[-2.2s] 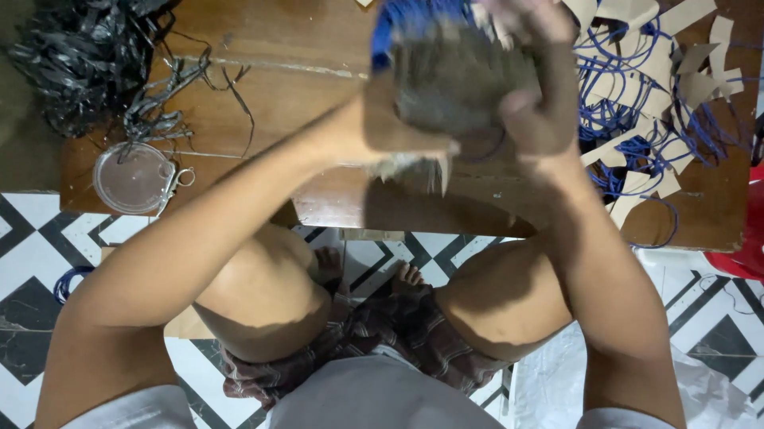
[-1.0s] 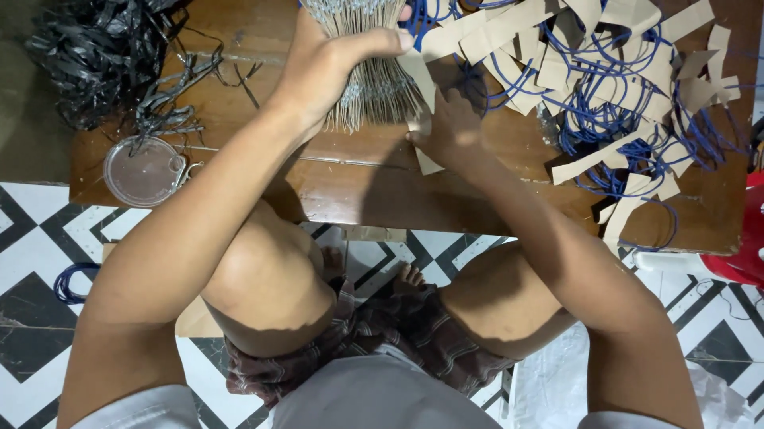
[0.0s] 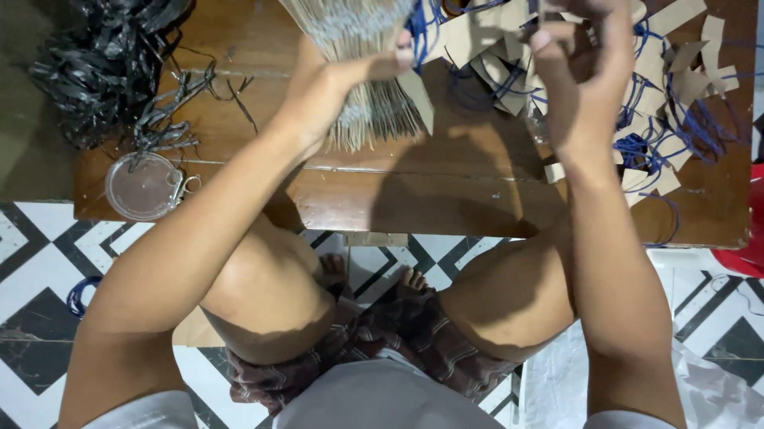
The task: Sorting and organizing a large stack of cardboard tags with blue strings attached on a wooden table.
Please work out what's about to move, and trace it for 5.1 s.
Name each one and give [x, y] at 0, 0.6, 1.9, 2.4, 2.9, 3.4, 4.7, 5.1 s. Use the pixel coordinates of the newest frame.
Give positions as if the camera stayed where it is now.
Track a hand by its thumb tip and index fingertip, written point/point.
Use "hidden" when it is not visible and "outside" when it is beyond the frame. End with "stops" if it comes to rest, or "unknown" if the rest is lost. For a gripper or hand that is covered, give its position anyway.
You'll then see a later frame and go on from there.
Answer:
stack of cardboard tags with blue strings: [364, 66] [395, 85] [457, 136] [461, 145] [459, 144] [455, 135] [339, 65] [367, 78]
cardboard tag with blue string: [540, 24] [455, 93] hidden hidden hidden hidden hidden hidden
cardboard tag with blue string: [468, 32] [468, 32] [468, 32] [468, 32] [468, 32] [468, 32] [455, 41] [474, 97]
left hand: [402, 68]/[407, 60] [435, 117]/[434, 66] [458, 212]/[469, 138] [465, 214]/[473, 162] [451, 210]/[471, 164] [460, 202]/[460, 194] [364, 62]/[374, 35] [396, 83]/[419, 70]
right hand: [538, 44]/outside [449, 126]/[456, 63] [449, 160]/[448, 110] [447, 157]/[462, 109] [453, 154]/[459, 108] [449, 136]/[457, 83] [494, 84]/[485, 32] [501, 99]/[487, 73]

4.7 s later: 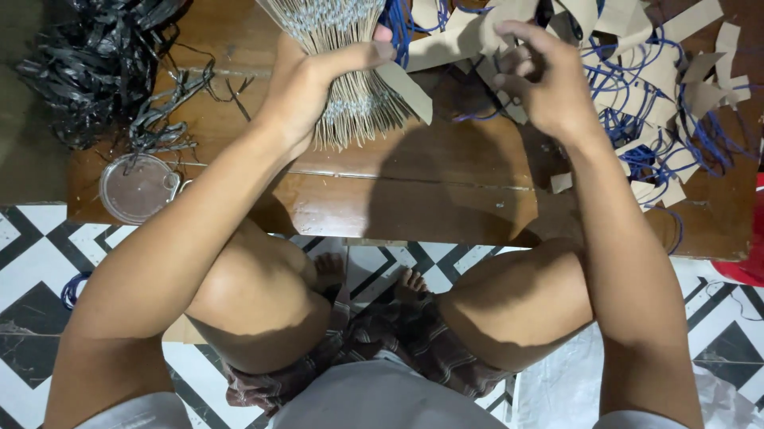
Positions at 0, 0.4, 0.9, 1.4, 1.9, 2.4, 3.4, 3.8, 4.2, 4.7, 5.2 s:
stack of cardboard tags with blue strings: [349, 62] [376, 76] [403, 92] [424, 105] [432, 116] [431, 116] [447, 139] [391, 91] [344, 52] [345, 57] [376, 78]
cardboard tag with blue string: [466, 40] [485, 98] [459, 112] hidden hidden hidden hidden hidden hidden hidden hidden
cardboard tag with blue string: hidden hidden hidden hidden hidden hidden [489, 34] [489, 34] [487, 41] [499, 42] [622, 37]
left hand: [374, 60]/[385, 32] [406, 83]/[429, 69] [445, 119]/[459, 66] [451, 150]/[465, 87] [457, 159]/[470, 101] [458, 157]/[473, 104] [461, 192]/[470, 157] [420, 115]/[416, 82] [385, 63]/[367, 33] [385, 63]/[340, 45] [401, 86]/[414, 66]
right hand: [502, 85]/[496, 32] [510, 101]/[498, 74] [470, 114]/[457, 105] [469, 116]/[505, 41] [480, 118]/[525, 37] [472, 132]/[523, 37] [463, 117]/[459, 61] [521, 52]/[521, 24] [476, 82]/[503, 48] [532, 63]/[518, 30] [603, 7]/[611, 6]

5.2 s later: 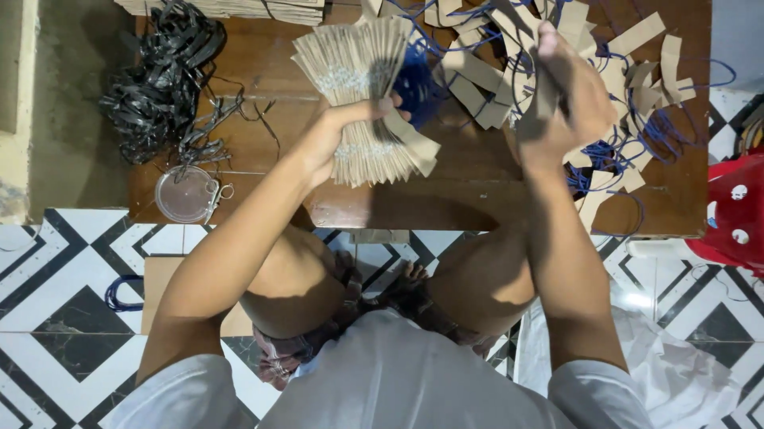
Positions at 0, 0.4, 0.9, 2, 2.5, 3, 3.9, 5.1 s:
stack of cardboard tags with blue strings: [364, 105] [373, 110] [379, 118] [371, 127] [404, 131] [420, 158] [350, 110] [354, 104]
cardboard tag with blue string: [535, 74] [404, 106] [405, 120] [408, 127] hidden hidden hidden hidden
left hand: [384, 111]/[395, 94] [382, 114]/[387, 92] [390, 129]/[390, 98] [422, 146]/[422, 119] [421, 186]/[425, 136] [436, 203]/[451, 157] [371, 127]/[372, 88] [374, 112]/[380, 84]
right hand: [536, 47]/[539, 47] [444, 189]/[400, 148] [431, 192]/[398, 161] [427, 180]/[415, 180] [431, 171]/[485, 83] [427, 149]/[444, 97] [484, 98]/[517, 90] [505, 111]/[527, 80]

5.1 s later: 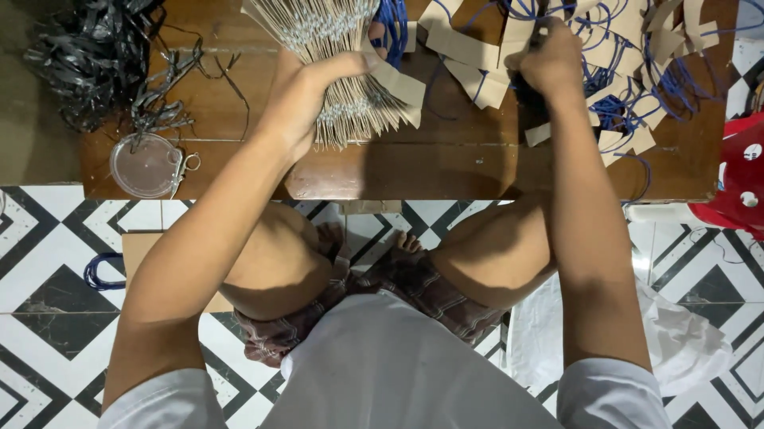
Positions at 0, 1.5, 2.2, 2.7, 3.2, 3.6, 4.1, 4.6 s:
stack of cardboard tags with blue strings: [340, 62] [334, 62] [337, 67] [308, 54] [296, 44] [308, 46] [298, 51] [298, 47]
cardboard tag with blue string: hidden [454, 88] [568, 56] [433, 81] [437, 81] [439, 87] [424, 85] [426, 61]
left hand: [365, 71]/[369, 35] [366, 72]/[365, 40] [365, 75]/[376, 44] [340, 45]/[341, 20] [323, 34]/[332, 15] [331, 40]/[288, 17] [335, 39]/[339, 6] [327, 40]/[345, 4]
right hand: [511, 65]/[537, 27] [476, 120]/[476, 92] [597, 37]/[536, 6] [441, 96]/[432, 58] [424, 211]/[391, 167] [451, 107]/[436, 59] [428, 106]/[424, 69] [427, 93]/[441, 52]

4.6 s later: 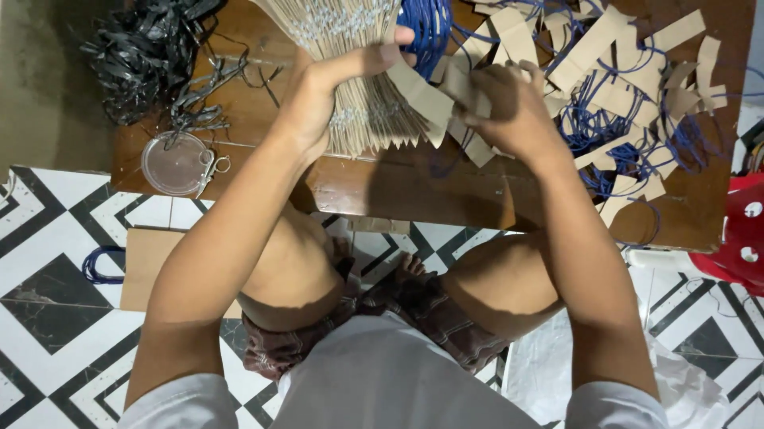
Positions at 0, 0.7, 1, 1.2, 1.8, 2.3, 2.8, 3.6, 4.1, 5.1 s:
stack of cardboard tags with blue strings: [356, 66] [397, 83] [413, 108] [418, 122] [415, 107] [451, 122] [458, 134] [444, 114] [426, 108] [459, 142]
cardboard tag with blue string: [463, 88] [512, 100] [477, 127] [474, 139] [475, 136] hidden hidden hidden hidden hidden
left hand: [386, 62]/[403, 31] [432, 100]/[439, 68] [463, 132]/[435, 70] [461, 151]/[440, 86] [448, 142]/[463, 65] [466, 173]/[477, 115] [471, 173]/[488, 132] [473, 148]/[477, 97] [460, 125]/[471, 104] [473, 190]/[491, 137]
right hand: [455, 117]/[471, 80] [523, 104]/[497, 96] [479, 138]/[491, 132] [468, 147]/[507, 91] [574, 77]/[613, 29] [471, 136]/[534, 49] [515, 130]/[545, 43] [485, 142]/[568, 34] [537, 240]/[511, 134] [467, 141]/[513, 63]

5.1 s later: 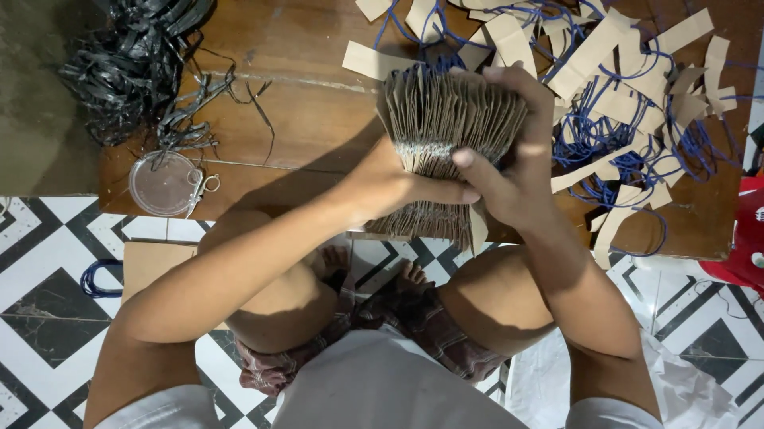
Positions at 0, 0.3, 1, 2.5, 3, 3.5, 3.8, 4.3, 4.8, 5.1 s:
stack of cardboard tags with blue strings: [444, 153] [444, 152] [450, 153] [362, 80] [367, 81] [381, 87] [374, 89] [400, 92] [391, 103] [415, 144]
cardboard tag with blue string: [384, 64] [384, 64] [384, 64] hidden hidden hidden [482, 100] [468, 137] [451, 112] [424, 233]
left hand: [460, 201]/[478, 146] [467, 203]/[478, 150] [466, 209]/[482, 135] [395, 99]/[404, 55] [408, 110]/[418, 51] [419, 122]/[424, 55] [415, 129]/[420, 57] [442, 137]/[431, 66] [422, 156]/[435, 110] [388, 213]/[436, 136]
right hand: [452, 151]/[494, 73] [462, 144]/[485, 73] [458, 141]/[472, 92] [448, 133]/[447, 116] [442, 119]/[458, 103] [436, 88]/[447, 76] [467, 92]/[468, 103] [470, 121]/[467, 99] [438, 185]/[432, 146] [465, 141]/[506, 72]

